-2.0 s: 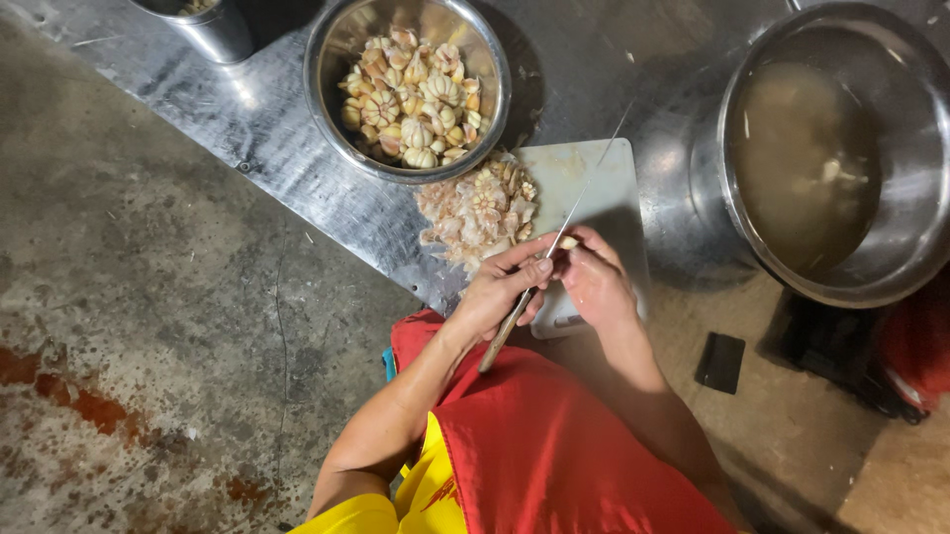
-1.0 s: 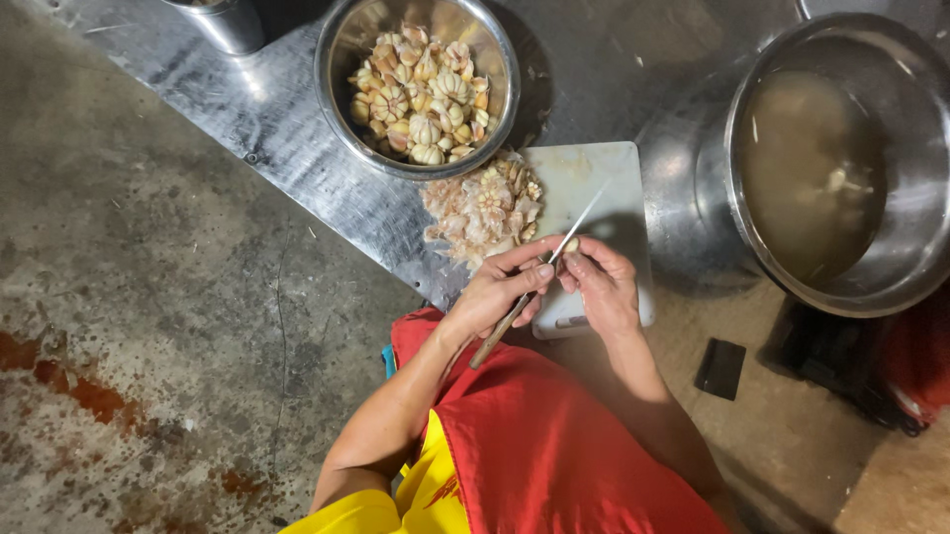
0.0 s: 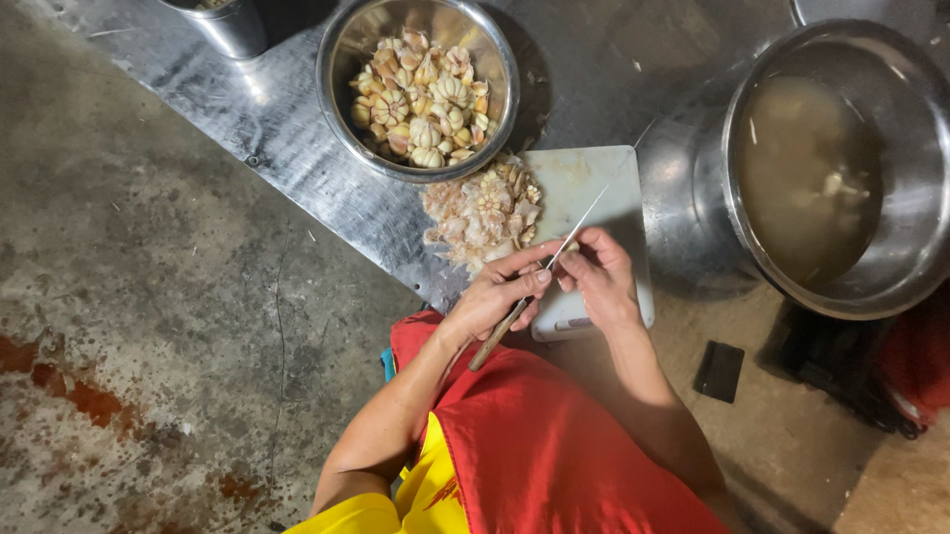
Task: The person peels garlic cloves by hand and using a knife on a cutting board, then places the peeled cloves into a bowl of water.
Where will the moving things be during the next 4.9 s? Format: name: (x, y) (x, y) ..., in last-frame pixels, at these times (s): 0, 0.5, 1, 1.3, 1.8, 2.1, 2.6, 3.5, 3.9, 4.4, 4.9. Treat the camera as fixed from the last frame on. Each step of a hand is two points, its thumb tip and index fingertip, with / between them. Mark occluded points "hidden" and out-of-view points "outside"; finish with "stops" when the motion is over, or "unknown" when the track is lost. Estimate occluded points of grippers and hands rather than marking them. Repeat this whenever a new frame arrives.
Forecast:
long kitchen knife: (557, 255) (563, 251) (493, 251) (497, 269) (517, 277) (523, 275) (520, 288) (559, 289) (519, 281) (522, 265) (532, 290)
small garlic clove: (573, 246) (562, 244) (538, 241) hidden hidden hidden hidden hidden hidden hidden hidden
pale garlic bulb: hidden hidden hidden hidden hidden hidden hidden (781, 208) (770, 213) (594, 249) (561, 263)
left hand: (545, 275)/(560, 248) (543, 278)/(550, 237) (492, 248)/(508, 252) (489, 265)/(502, 290) (513, 288)/(512, 268) (519, 289)/(517, 269) (521, 302)/(514, 280) (545, 308)/(551, 297) (496, 305)/(502, 292) (503, 304)/(509, 284) (499, 327)/(505, 305)
right hand: (567, 253)/(565, 242) (572, 248)/(566, 231) (549, 245)/(534, 220) (494, 159)/(513, 111) (745, 240)/(759, 221) (720, 219)/(719, 188) (753, 181)/(775, 144) (798, 206)/(822, 178) (758, 217)/(783, 197) (602, 262)/(603, 236) (564, 271)/(571, 254)

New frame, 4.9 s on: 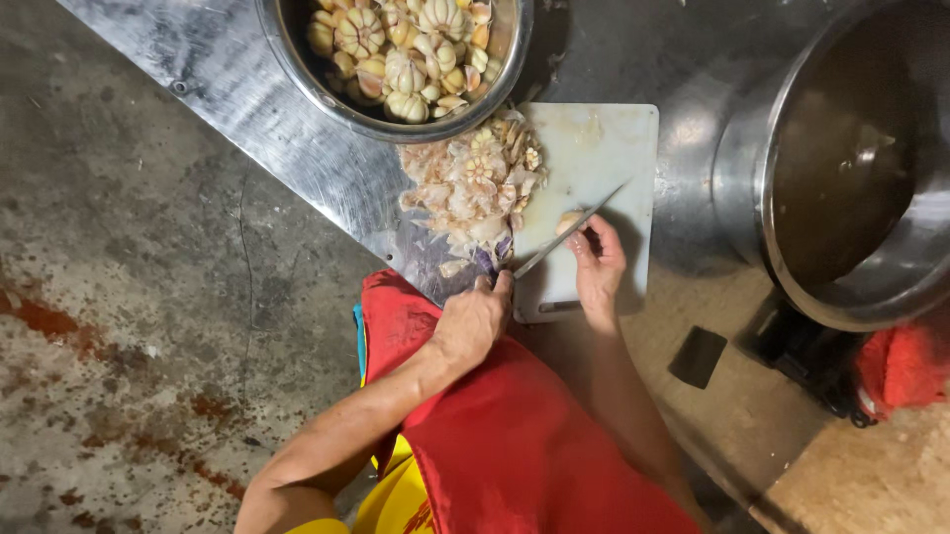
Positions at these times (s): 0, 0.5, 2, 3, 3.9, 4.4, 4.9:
long kitchen knife: (533, 261) (542, 257) (499, 262) (595, 279) (568, 269) (544, 237) (590, 272)
pale garlic bulb: (570, 224) (570, 224) (590, 232) hidden (595, 263) (587, 271) (594, 271)
left hand: (493, 301)/(501, 275) (498, 298)/(499, 282) (478, 291)/(474, 278) (569, 321)/(567, 259) (563, 298)/(565, 252) (543, 259)/(545, 224) (571, 307)/(577, 262)
right hand: (572, 234)/(583, 214) (577, 236)/(583, 216) (598, 242)/(601, 217) (589, 279)/(591, 247) (584, 277)/(597, 252) (592, 286)/(596, 257) (586, 285)/(587, 254)

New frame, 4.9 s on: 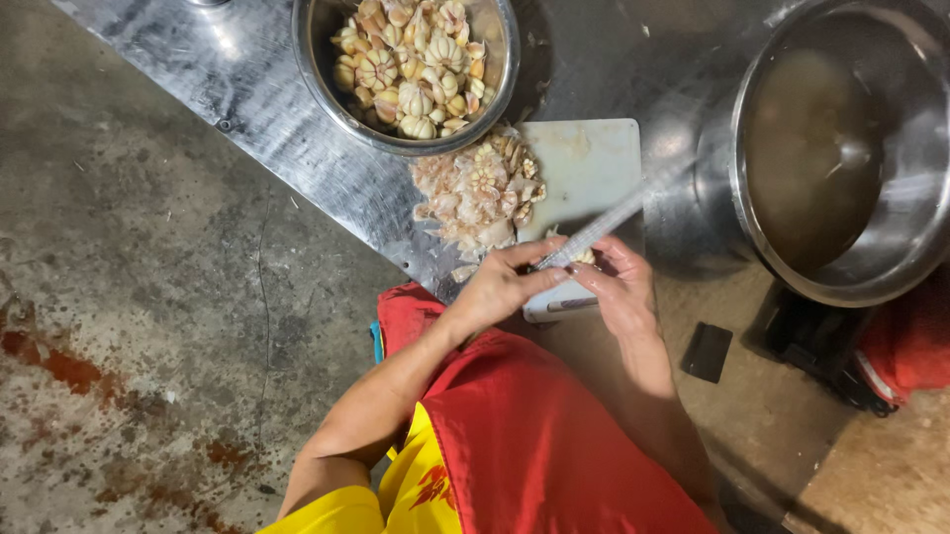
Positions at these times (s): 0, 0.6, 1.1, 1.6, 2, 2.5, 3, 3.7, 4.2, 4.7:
long kitchen knife: (577, 245) (581, 243) (589, 243) (589, 241) (547, 235) (587, 242) (572, 247) (548, 247) (594, 248) (578, 243)
pale garlic bulb: (582, 255) (588, 253) (582, 233) (576, 235) (574, 248) (582, 231) (580, 238) (573, 252) (572, 243) (581, 248)
left hand: (564, 276)/(566, 240) (564, 276)/(567, 240) (567, 282)/(566, 234) (565, 282)/(562, 233) (545, 258)/(545, 234) (567, 283)/(568, 242) (569, 276)/(564, 228) (546, 252)/(561, 232) (563, 292)/(562, 235) (566, 272)/(566, 235)
right hand: (576, 269)/(574, 241) (576, 262)/(582, 235) (584, 255)/(594, 232) (585, 249)/(596, 224) (575, 257)/(583, 229) (578, 257)/(590, 231) (586, 248)/(597, 221) (576, 260)/(582, 226) (589, 259)/(589, 232) (578, 252)/(578, 231)

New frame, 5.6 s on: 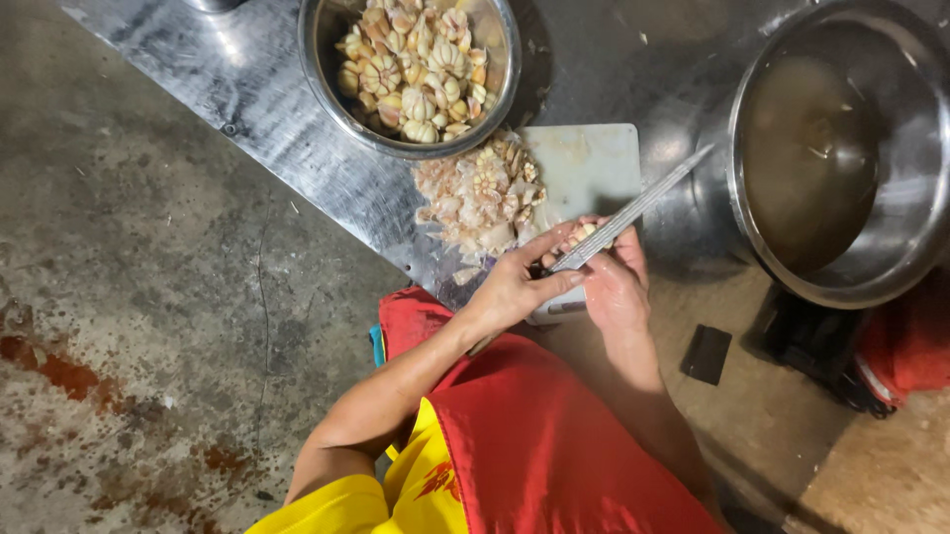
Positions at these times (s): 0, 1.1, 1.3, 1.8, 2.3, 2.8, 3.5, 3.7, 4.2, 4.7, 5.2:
long kitchen knife: (591, 246) (501, 232) (545, 223) (562, 236) (562, 234) (555, 241) (471, 223) (469, 226) (484, 252) (485, 251) (503, 267)
pale garlic bulb: (583, 236) (585, 230) (584, 225) (565, 216) (564, 226) (563, 236) (505, 209) (538, 204) hidden hidden hidden
left hand: (577, 279)/(573, 228) (506, 214)/(511, 195) (541, 248)/(538, 220) (557, 267)/(550, 224) (554, 266)/(551, 227) (540, 272)/(534, 225) (472, 240)/(466, 217) (472, 239)/(465, 217) (478, 247)/(490, 258) (483, 286)/(483, 287) (500, 296)/(496, 291)
right hand: (590, 250)/(594, 225) (611, 216)/(591, 212) (594, 234)/(588, 213) (579, 235)/(587, 212) (566, 238)/(573, 217) (576, 228)/(573, 210) (509, 218)/(507, 199) (522, 212)/(520, 195) (483, 100)/(516, 60) (726, 162)/(746, 145) (705, 172)/(702, 160)

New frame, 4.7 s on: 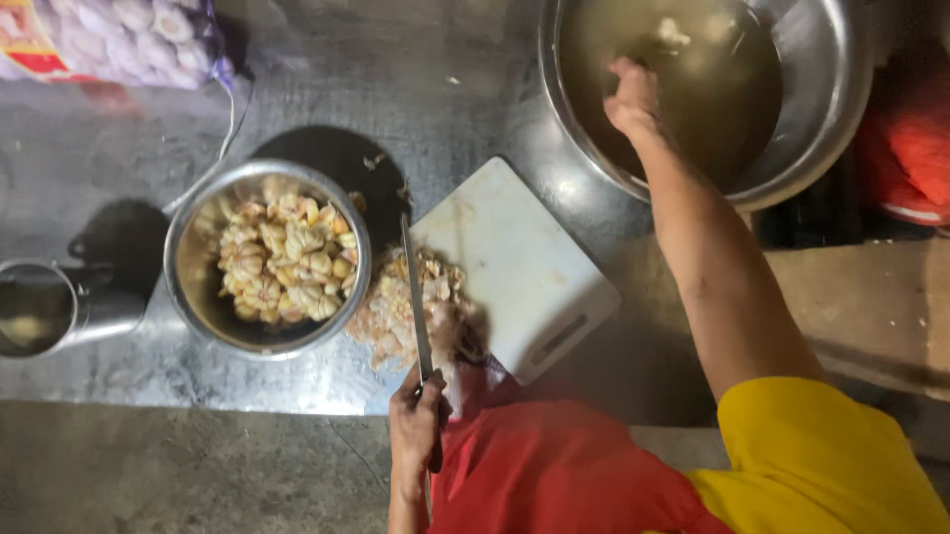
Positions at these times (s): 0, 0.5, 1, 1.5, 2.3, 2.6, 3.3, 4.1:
long kitchen knife: (423, 344) (445, 348) (446, 354) (445, 321) (470, 315) (474, 309) (481, 261) (472, 303)
pale garlic bulb: hidden hidden (636, 102) (487, 264) (477, 270) (476, 269) (485, 265) (483, 279)
left hand: (436, 378)/(443, 372) (454, 379)/(453, 371) (448, 381)/(450, 365) (447, 358)/(439, 340) (460, 360)/(458, 347) (463, 353)/(463, 347) (482, 304)/(475, 283) (462, 339)/(460, 322)
right hand: (603, 89)/(609, 61) (601, 100)/(592, 89) (637, 105)/(647, 76) (488, 279)/(486, 252) (487, 278)/(486, 256) (488, 279)/(486, 258) (494, 276)/(491, 261) (487, 279)/(482, 264)

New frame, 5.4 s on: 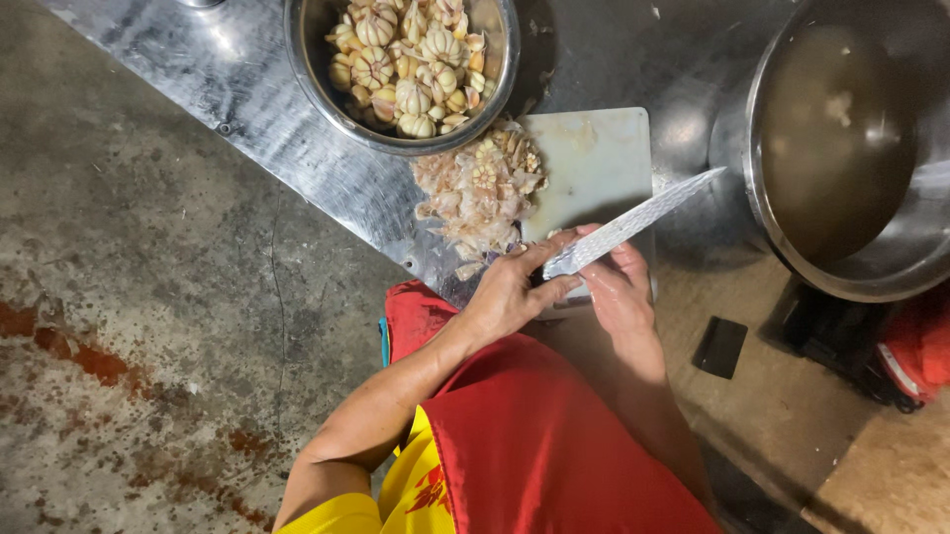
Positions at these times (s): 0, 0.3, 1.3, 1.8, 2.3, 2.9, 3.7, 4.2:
long kitchen knife: (592, 248) (527, 219) (557, 251) (595, 254) (578, 244) (586, 249) (524, 235) (556, 243)
pale garlic bulb: hidden (568, 253) (579, 256) (579, 246) (585, 260) (572, 243) (590, 247) (581, 243)
left hand: (571, 285)/(566, 241) (535, 241)/(531, 210) (552, 263)/(564, 239) (573, 287)/(575, 243) (560, 275)/(562, 237) (567, 283)/(565, 233) (526, 247)/(529, 214) (552, 269)/(556, 233)
right hand: (584, 263)/(585, 233) (583, 266)/(586, 235) (577, 266)/(578, 236) (583, 265)/(584, 234) (587, 262)/(590, 231) (588, 253)/(593, 226) (608, 246)/(593, 220) (590, 251)/(584, 223)

